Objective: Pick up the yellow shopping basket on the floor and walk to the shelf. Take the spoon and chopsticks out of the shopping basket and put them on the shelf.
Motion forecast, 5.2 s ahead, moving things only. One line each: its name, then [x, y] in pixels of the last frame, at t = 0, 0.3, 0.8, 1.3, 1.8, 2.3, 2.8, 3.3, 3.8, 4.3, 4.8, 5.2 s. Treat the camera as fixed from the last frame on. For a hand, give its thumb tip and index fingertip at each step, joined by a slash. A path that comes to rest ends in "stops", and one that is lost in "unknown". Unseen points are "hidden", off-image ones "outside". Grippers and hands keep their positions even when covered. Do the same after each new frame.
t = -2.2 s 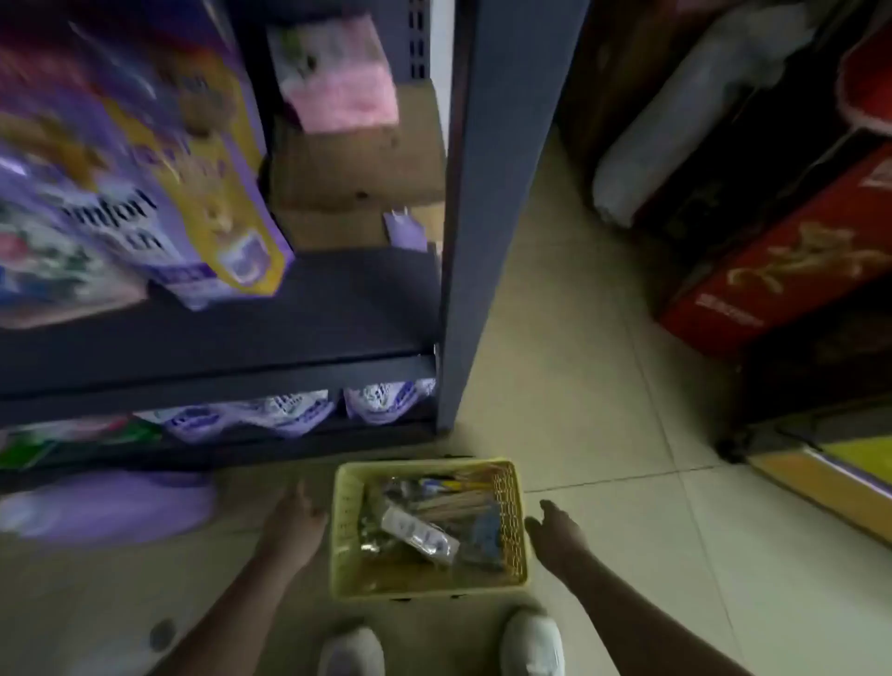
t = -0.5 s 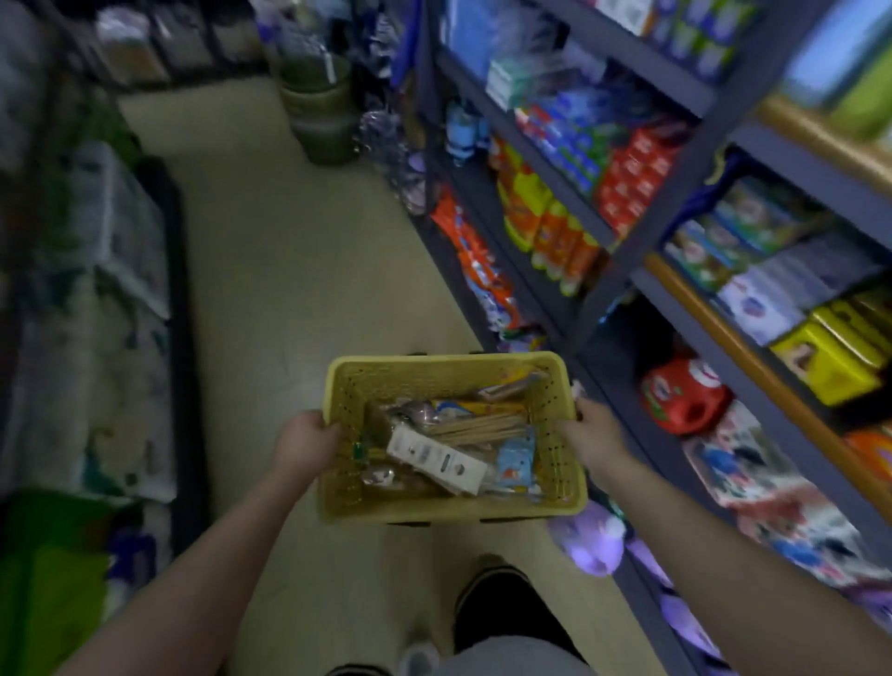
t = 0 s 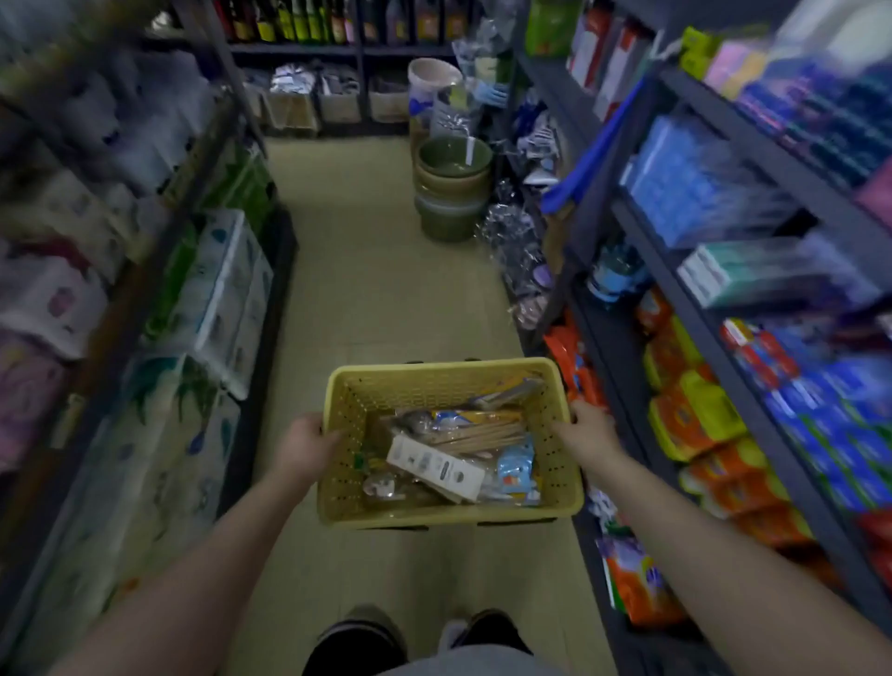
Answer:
yellow shopping basket: [450, 443] [394, 290] [384, 155] [386, 86] [415, 67] [450, 92] [454, 134] stops
pack of wooden chopsticks: [470, 438] [470, 438] [470, 438] [470, 438] [470, 438] [470, 438] [470, 438] [470, 438] [470, 438] [455, 162] [448, 165] [464, 126]
spoon in yellow packaging: hidden hidden hidden hidden hidden hidden hidden hidden [458, 153] [458, 139] [457, 138] [462, 113]
bunch of blue-label packaged spoons: [507, 471] [507, 471] [507, 471] [507, 471] [507, 471] [507, 471] [507, 471] [507, 471] [507, 471] [451, 181] [449, 158] [447, 138]
left hand: [345, 430]/[350, 430] [316, 273]/[319, 276] [331, 139]/[334, 147] [346, 74]/[347, 82] [396, 43]/[396, 53] [445, 70]/[446, 75] [455, 119]/[456, 123] [459, 126]/[466, 130] [460, 134]/[460, 143] [463, 132]/[468, 133] [460, 130]/[465, 130] [466, 102]/[473, 105]
right hand: [545, 422]/[548, 430] [472, 276]/[469, 278] [442, 155]/[442, 146] [431, 90]/[433, 79] [443, 87]/[442, 81] [464, 112]/[461, 111] [458, 148]/[462, 155] [446, 151]/[456, 157] [451, 148]/[460, 151] [450, 165]/[463, 170] [447, 169]/[451, 175] [449, 123]/[454, 134]

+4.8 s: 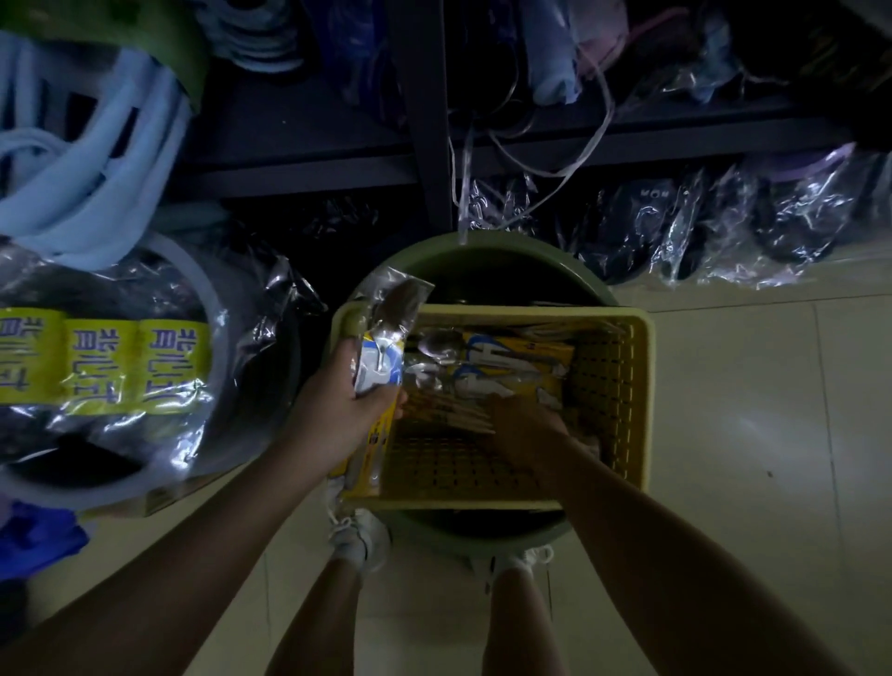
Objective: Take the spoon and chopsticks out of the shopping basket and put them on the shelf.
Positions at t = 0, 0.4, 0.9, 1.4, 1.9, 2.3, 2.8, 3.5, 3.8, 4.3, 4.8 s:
pack of wooden chopsticks: [460, 413] [532, 384] hidden hidden hidden hidden hidden hidden hidden hidden hidden
bunch of blue-label packaged spoons: [562, 435] [574, 474] hidden hidden hidden hidden hidden hidden hidden hidden hidden
left hand: [395, 383]/[395, 358] [381, 371]/[376, 318] unknown
right hand: [494, 420]/[487, 399] [530, 474]/[525, 430] unknown

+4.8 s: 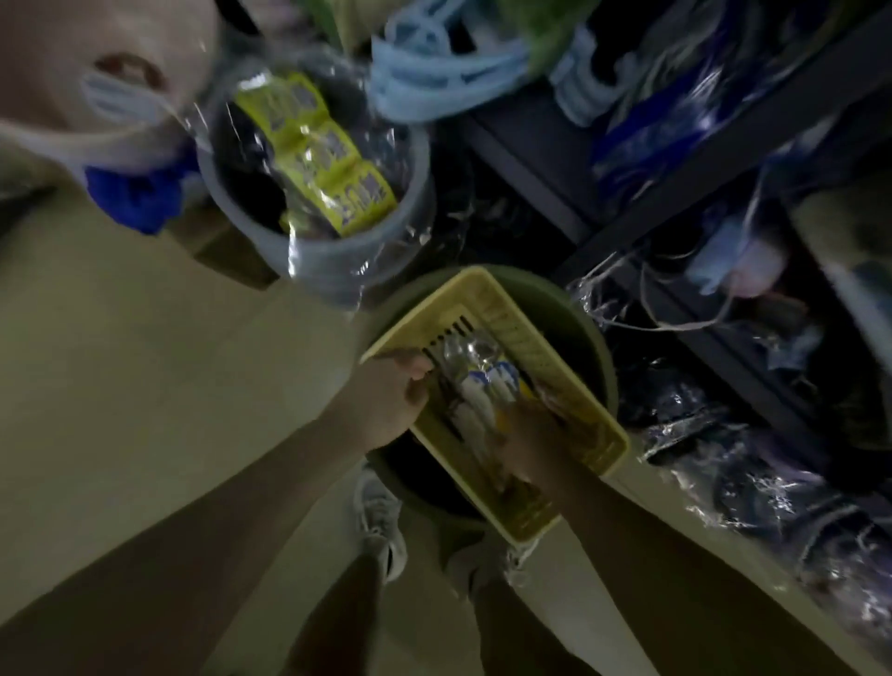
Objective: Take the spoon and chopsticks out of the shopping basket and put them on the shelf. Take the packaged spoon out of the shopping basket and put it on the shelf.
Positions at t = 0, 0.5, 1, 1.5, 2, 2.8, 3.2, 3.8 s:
bunch of white-card packaged spoons: [474, 411] [473, 409] [473, 413] [477, 412] [568, 453] hidden hidden hidden
spoon in yellow packaging: [502, 390] [489, 386] [484, 395] [501, 399] [665, 467] hidden hidden hidden
left hand: [422, 376]/[430, 359] [439, 380]/[453, 365] [439, 378]/[453, 365] [497, 384]/[472, 365] [641, 396]/[631, 314] unknown
right hand: [481, 426]/[502, 400] [453, 412]/[501, 376] [470, 406]/[491, 383] [460, 425]/[475, 375] [637, 466]/[632, 341] unknown

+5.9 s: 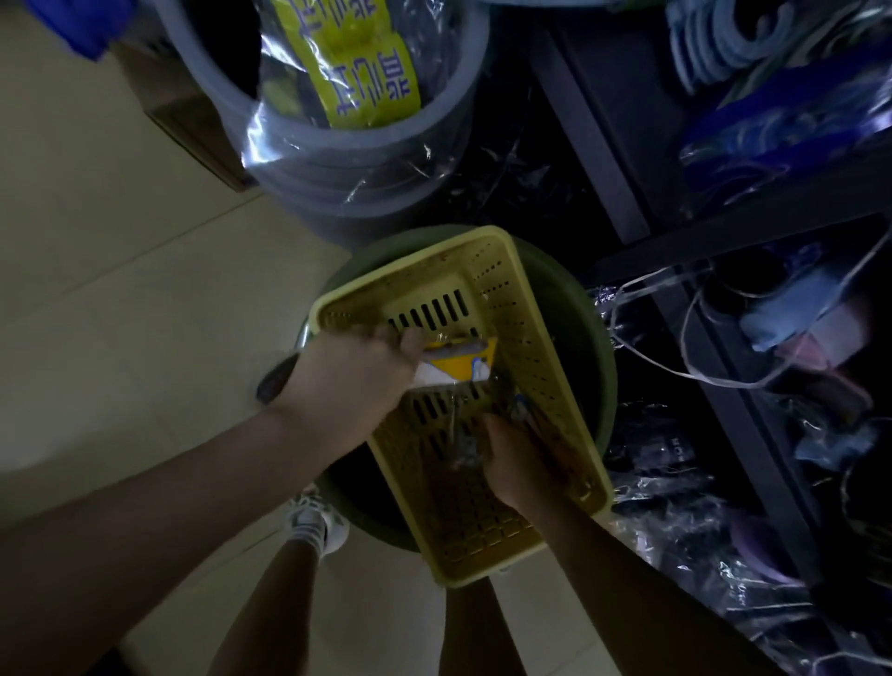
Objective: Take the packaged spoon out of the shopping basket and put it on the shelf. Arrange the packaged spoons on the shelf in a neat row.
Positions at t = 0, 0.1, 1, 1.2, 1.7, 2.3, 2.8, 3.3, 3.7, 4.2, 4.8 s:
large spoon in yellow packaging: hidden [386, 351] [370, 348] [367, 353] [362, 359] [406, 413] [368, 394] [356, 400] [308, 383] hidden hidden
spoon in yellow packaging: hidden [458, 430] [450, 416] [442, 455] [432, 469] [459, 443] [410, 441] [379, 449] [366, 453] hidden hidden
white-card packaged spoon: [544, 432] [544, 432] [544, 432] [544, 432] [544, 432] [533, 425] [526, 419] [530, 436] [494, 455] hidden hidden

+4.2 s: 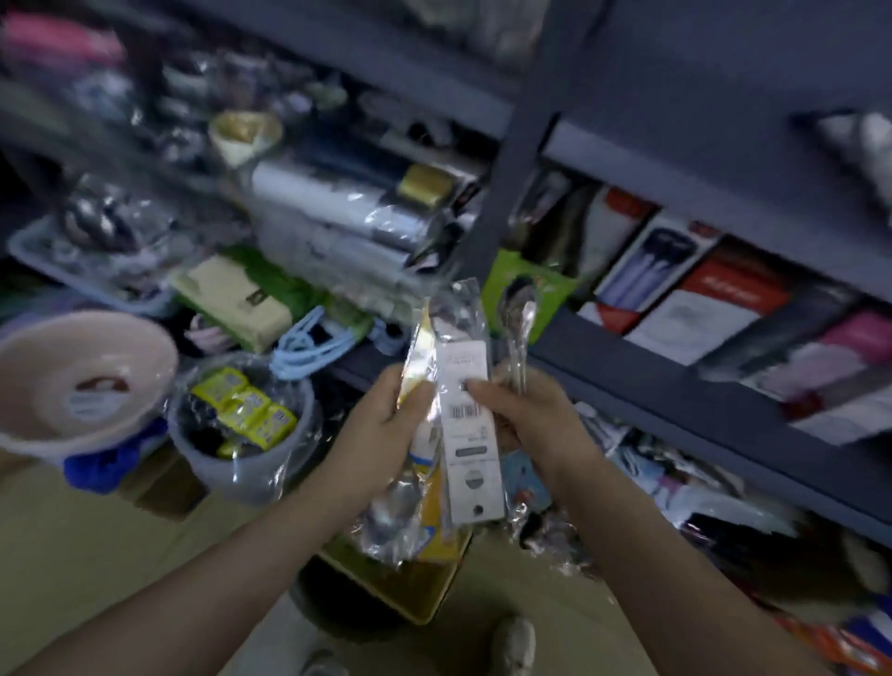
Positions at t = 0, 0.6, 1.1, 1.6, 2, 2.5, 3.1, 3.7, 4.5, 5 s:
large spoon in yellow packaging: [408, 425] [840, 330] outside outside outside outside outside outside [720, 46] [690, 106]
spoon in yellow packaging: [436, 481] outside outside outside outside outside [891, 49] [806, 1] stops
spoon in yellow packaging: hidden hidden hidden hidden hidden hidden hidden hidden [745, 45] [693, 104]
white-card packaged spoon: [467, 411] outside outside outside outside outside stops
blue-label packaged spoon: [520, 397] [843, 335] outside outside outside outside outside hidden hidden hidden
left hand: [431, 375]/[446, 375] outside outside outside outside outside outside outside [732, 38]/[724, 56] [675, 64]/[677, 77]
right hand: [466, 386]/[464, 397] outside outside outside outside outside [828, 60]/[839, 60] outside outside [698, 37]/[710, 40]

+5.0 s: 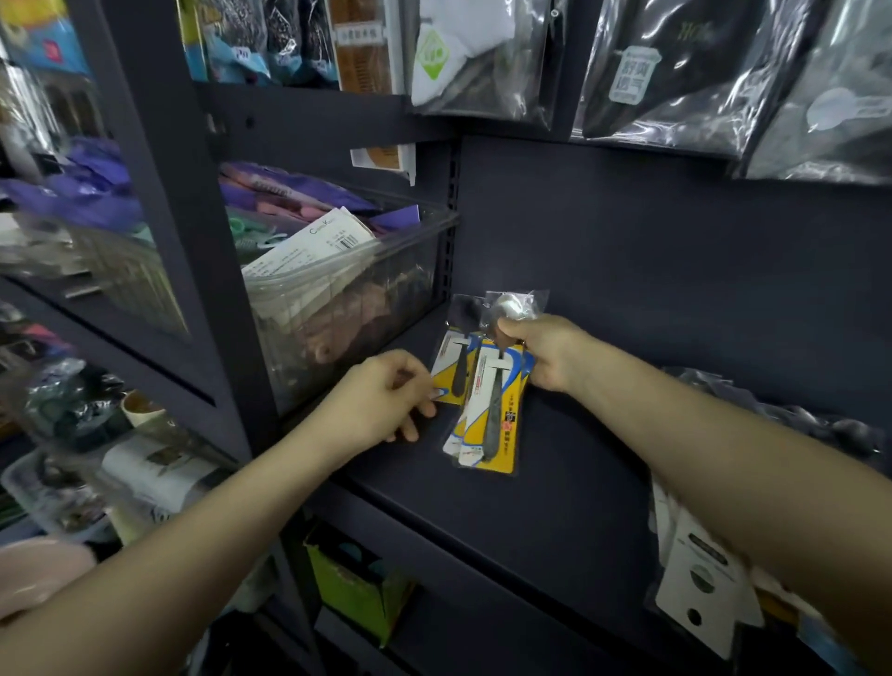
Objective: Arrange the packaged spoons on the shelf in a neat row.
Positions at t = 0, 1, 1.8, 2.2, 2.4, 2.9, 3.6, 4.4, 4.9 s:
bunch of white-card packaged spoons: [701, 523] [701, 523] [701, 523] [701, 523] [701, 523] [701, 523] [701, 523] [706, 495] [792, 441]
spoon in yellow packaging: [699, 476] [699, 476] [699, 476] [699, 476] [699, 476] [699, 476] [699, 476] [699, 476] [681, 478]
large spoon in yellow packaging: [498, 386] [425, 414] [383, 382] [393, 374] [400, 365] [391, 362] [380, 372] [355, 387] [355, 387]
spoon in yellow packaging: [456, 355] [456, 355] [434, 331] [439, 322] stops
spoon in yellow packaging: [477, 397] [517, 380] [504, 398] [504, 398] [502, 388] [455, 358] stops
white-card packaged spoon: [776, 554] [776, 554] [776, 554] [776, 554] [776, 554] [776, 554] [776, 554] [751, 499] [744, 471]
left hand: [431, 373]/[431, 387] [461, 398]/[431, 368] [401, 393]/[409, 375] [413, 385]/[433, 360] [414, 375]/[432, 353] [400, 370]/[426, 356] [337, 422]/[376, 392] [616, 504]/[628, 463] [698, 479]/[678, 488]
right hand: [494, 326]/[497, 333] [536, 339]/[532, 333] [444, 335]/[426, 333] [506, 364]/[462, 365] [514, 375]/[467, 367] [476, 346]/[438, 334] [469, 395]/[422, 366] [664, 511]/[738, 479] [781, 457]/[821, 476]

